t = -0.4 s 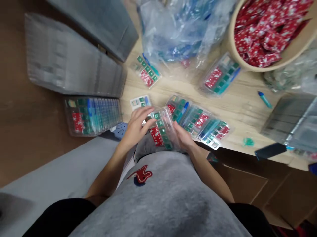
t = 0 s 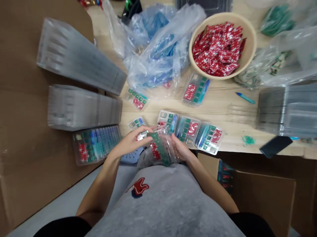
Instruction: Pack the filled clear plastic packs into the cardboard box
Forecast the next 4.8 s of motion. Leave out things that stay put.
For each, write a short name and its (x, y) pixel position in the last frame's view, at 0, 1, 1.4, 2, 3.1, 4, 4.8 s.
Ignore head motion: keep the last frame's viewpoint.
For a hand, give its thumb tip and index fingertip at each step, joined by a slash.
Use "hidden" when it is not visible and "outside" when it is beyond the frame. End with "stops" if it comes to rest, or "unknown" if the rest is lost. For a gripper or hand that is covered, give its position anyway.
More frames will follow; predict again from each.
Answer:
stack of filled clear plastic packs: (161, 147) (154, 133) (155, 134) (163, 144) (162, 141) (136, 136) (130, 127)
blue and teal pen: hidden hidden hidden (202, 116) (172, 139) (141, 131) hidden
left hand: (153, 139)/(153, 134) (140, 125)/(141, 129) (141, 124)/(142, 129) (148, 137)/(148, 138) (154, 129)/(153, 124) (128, 134)/(129, 134) (122, 129)/(133, 126)

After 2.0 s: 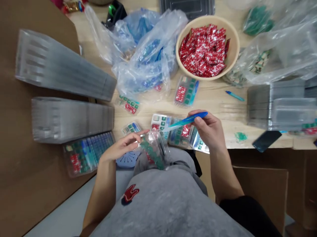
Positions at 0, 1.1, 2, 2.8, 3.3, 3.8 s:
stack of filled clear plastic packs: (154, 149) (154, 147) (129, 141) (123, 134) (117, 135) (123, 109)
blue and teal pen: (188, 120) (164, 143) (135, 136) hidden hidden hidden
left hand: (138, 144)/(139, 145) (144, 135)/(143, 129) (121, 141)/(123, 141) (115, 136)/(127, 132) (112, 130)/(128, 129) (113, 110)/(122, 108)
right hand: (191, 119)/(187, 114) (163, 151)/(163, 135) (136, 143)/(135, 134) (123, 140)/(126, 129) (121, 145)/(118, 125) (124, 103)/(125, 102)

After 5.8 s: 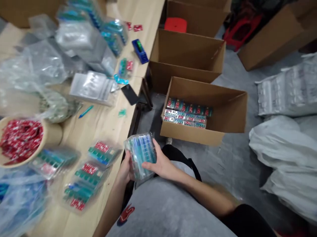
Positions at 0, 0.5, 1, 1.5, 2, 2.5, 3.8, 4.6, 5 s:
stack of filled clear plastic packs: (142, 157) (177, 138) (181, 120) (196, 117) (191, 109) (187, 106) stops
stack of filled clear plastic packs: (179, 105) (179, 105) (179, 105) (179, 105) (179, 105) (179, 104) (180, 104) (180, 110) (184, 110)
left hand: (129, 151)/(140, 149) (174, 130)/(174, 132) (178, 116)/(178, 118) (195, 113)/(190, 114) unknown
right hand: (138, 167)/(152, 138) (186, 139)/(187, 129) (190, 117)/(188, 115) (200, 115)/(196, 116) (193, 110)/(193, 110) (190, 107)/(188, 108) (187, 107)/(187, 108) (188, 107)/(188, 107) (187, 110)/(183, 111)

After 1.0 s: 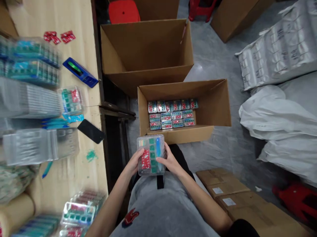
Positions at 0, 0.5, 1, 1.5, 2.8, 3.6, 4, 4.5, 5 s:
stack of filled clear plastic packs: (151, 155) (176, 124) (175, 108) (170, 105) stops
stack of filled clear plastic packs: (161, 106) (161, 106) (161, 106) (161, 105) (161, 105) (162, 115) (165, 115) (166, 119) (174, 123)
left hand: (147, 149)/(149, 149) (175, 121)/(171, 122) unknown
right hand: (155, 159)/(161, 141) (180, 123)/(178, 121) (176, 109)/(176, 109) (173, 105)/(171, 107) (170, 106)/(170, 106) (171, 105)/(171, 104) (167, 116)/(165, 115) (170, 120)/(167, 119) (175, 123)/(174, 124)

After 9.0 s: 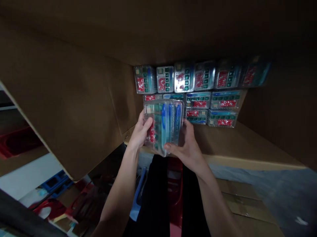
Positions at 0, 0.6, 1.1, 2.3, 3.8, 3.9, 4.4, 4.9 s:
stack of filled clear plastic packs: (163, 126) (169, 112) (159, 81) (163, 80) stops
left hand: (152, 117)/(150, 111) (159, 118)/(164, 117) (154, 89)/(157, 89) (167, 113)/(174, 115) outside outside outside outside
right hand: (161, 144)/(177, 117) (170, 117)/(176, 108) (174, 115)/(185, 102) (179, 120)/(184, 109) outside/(16, 233) outside outside outside

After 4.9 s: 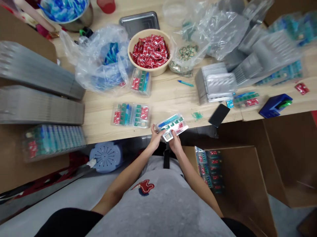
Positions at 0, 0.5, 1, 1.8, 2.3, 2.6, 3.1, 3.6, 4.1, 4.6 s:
stack of filled clear plastic packs: (172, 127) (176, 134) (188, 172) outside outside outside outside outside (224, 197) (214, 173)
left hand: (165, 130)/(154, 124) (165, 147)/(154, 123) (161, 175)/(174, 141) outside/(241, 217) outside outside outside outside (211, 180)/(203, 174) (196, 171)/(190, 171)
right hand: (172, 131)/(172, 129) (203, 137)/(192, 120) (208, 212)/(212, 160) outside outside outside outside outside (227, 202)/(225, 197) (215, 175)/(215, 175)

